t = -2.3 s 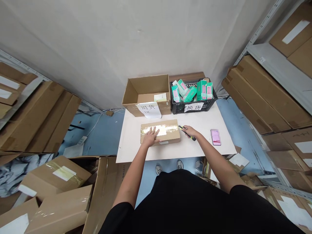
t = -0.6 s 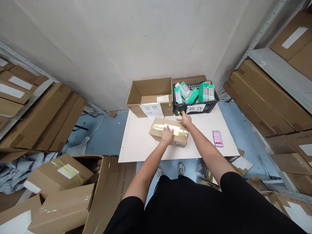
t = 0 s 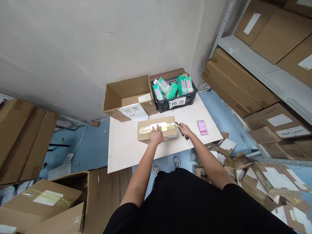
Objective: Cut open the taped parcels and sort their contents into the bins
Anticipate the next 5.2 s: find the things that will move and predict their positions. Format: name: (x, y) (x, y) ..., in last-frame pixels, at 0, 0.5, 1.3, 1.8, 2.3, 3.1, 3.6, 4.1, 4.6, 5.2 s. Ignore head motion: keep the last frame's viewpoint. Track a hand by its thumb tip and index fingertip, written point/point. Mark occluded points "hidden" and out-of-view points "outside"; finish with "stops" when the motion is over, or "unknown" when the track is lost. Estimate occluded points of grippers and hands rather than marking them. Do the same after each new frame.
cardboard parcel with yellowish tape: (157, 129) (157, 130) (157, 131) (153, 134) (153, 134) (157, 134) (154, 136) (156, 135) (144, 134) (119, 138)
black and yellow utility knife: (182, 130) (183, 133) (185, 134) stops
yellow picture book: hidden hidden hidden hidden hidden (147, 138) (147, 138) (151, 139) (135, 137) (150, 128)
white foam wrapping sheet: hidden hidden hidden hidden hidden (146, 138) (146, 138) (150, 139) (134, 140) (144, 130)
left hand: (168, 136)/(161, 126) (168, 136)/(161, 126) (156, 130)/(151, 119) (147, 136)/(138, 135) (142, 136)/(142, 140) (144, 145)/(149, 139) (147, 160)/(146, 155) (147, 156)/(147, 156) (136, 154)/(136, 154) (109, 159)/(111, 157)
right hand: (176, 126)/(178, 128) (173, 128)/(177, 128) (178, 129)/(182, 126) (158, 122)/(162, 117) (156, 119)/(158, 116) (168, 130)/(173, 122) (151, 138)/(152, 126) (149, 136)/(149, 130) (146, 131)/(143, 132) (158, 129)/(156, 126)

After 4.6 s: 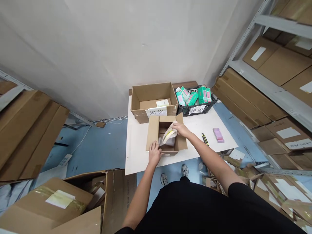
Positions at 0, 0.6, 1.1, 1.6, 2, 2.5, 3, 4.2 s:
cardboard parcel with yellowish tape: (166, 135) (141, 137) (150, 138) stops
yellow picture book: (170, 135) (180, 128) (180, 137) (178, 138) (181, 136) (179, 136) (182, 133) (187, 94)
white foam wrapping sheet: (169, 136) (174, 129) (178, 139) (177, 141) (175, 137) (201, 136) stops
left hand: (162, 153)/(162, 153) (135, 157)/(135, 155) (175, 147)/(177, 142) (173, 153)/(170, 144) (174, 152)/(171, 144) (175, 143)/(173, 141) (181, 136)/(177, 134) (197, 107)/(188, 92)
right hand: (176, 130)/(172, 131) (185, 130)/(183, 127) (190, 146)/(183, 140) (174, 144)/(174, 141) (179, 135)/(178, 136) (188, 144)/(185, 137) (185, 139)/(184, 134) (194, 117)/(190, 101)

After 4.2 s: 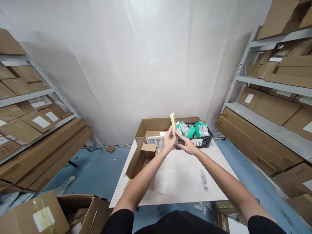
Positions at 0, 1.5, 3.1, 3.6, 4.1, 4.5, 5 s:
cardboard parcel with yellowish tape: (143, 165) (143, 165) (143, 165) (145, 169) (146, 165) (160, 167) (251, 181)
yellow picture book: (173, 125) (170, 124) (166, 132) stops
white foam wrapping sheet: (183, 177) (183, 177) (188, 175) (154, 145) (138, 170) (154, 172) (154, 172)
left hand: (178, 135)/(172, 124) (161, 127)/(160, 119) (188, 190)/(187, 179) (139, 182)/(141, 171) (139, 189)/(138, 183) (145, 187)/(147, 188) (244, 206)/(243, 206)
right hand: (176, 144)/(175, 130) (174, 126)/(175, 121) (184, 177)/(183, 178) (152, 154)/(150, 151) (139, 172)/(140, 162) (164, 190)/(164, 184) outside/(276, 232)

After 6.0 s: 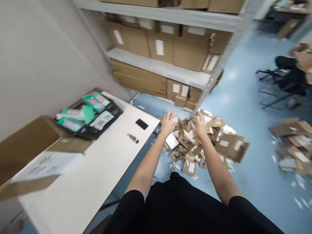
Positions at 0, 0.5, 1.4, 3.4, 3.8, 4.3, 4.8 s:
cardboard parcel with clear tape and white label: hidden hidden hidden outside outside outside (78, 182)
left hand: (173, 122)/(174, 114) (110, 149)/(106, 142) (120, 137)/(118, 132) outside unknown
right hand: (191, 122)/(191, 116) (128, 137)/(125, 130) (141, 124)/(142, 120) outside unknown

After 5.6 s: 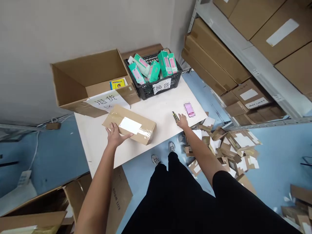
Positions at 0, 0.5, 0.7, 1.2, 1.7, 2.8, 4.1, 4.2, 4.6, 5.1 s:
black and yellow utility knife: (176, 118) (175, 119) (164, 119) (124, 119) (132, 122) (127, 122) (174, 123) (166, 120) (157, 103) (168, 113)
cardboard parcel with clear tape and white label: (130, 125) (139, 126) (139, 125) (138, 129) (138, 129) (139, 129) (139, 127) (140, 125) (142, 123) (140, 123)
left hand: (133, 134)/(114, 123) (141, 134)/(121, 124) (142, 134)/(122, 123) (142, 134)/(124, 124) (142, 134)/(124, 124) (142, 132)/(124, 123) (141, 132)/(126, 122) (143, 131)/(127, 124) (149, 132)/(136, 130) (151, 128)/(140, 119)
right hand: (177, 121)/(178, 115) (171, 117)/(173, 114) unknown

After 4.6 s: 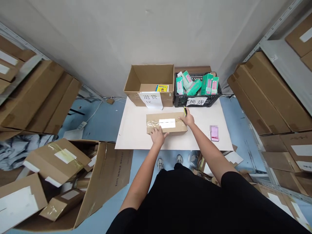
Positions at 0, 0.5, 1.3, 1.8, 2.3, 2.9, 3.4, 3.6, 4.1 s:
black and yellow utility knife: (186, 113) (192, 125) (196, 129) (181, 114) (173, 123) (193, 112) (192, 126) (192, 126) (194, 132)
left hand: (169, 132)/(159, 126) (171, 131)/(167, 119) (171, 128)/(167, 119) (152, 125)/(151, 120) (151, 134)/(163, 125) (180, 133)/(170, 121) (179, 134)/(170, 122) (179, 134)/(170, 122) (171, 127)/(167, 120)
right hand: (180, 116)/(187, 109) (189, 123)/(189, 122) (193, 126)/(193, 126) (174, 115)/(182, 112) (167, 127)/(174, 123) (192, 114)/(192, 113) (189, 123)/(189, 124) (189, 124)/(189, 126) (192, 130)/(192, 130)

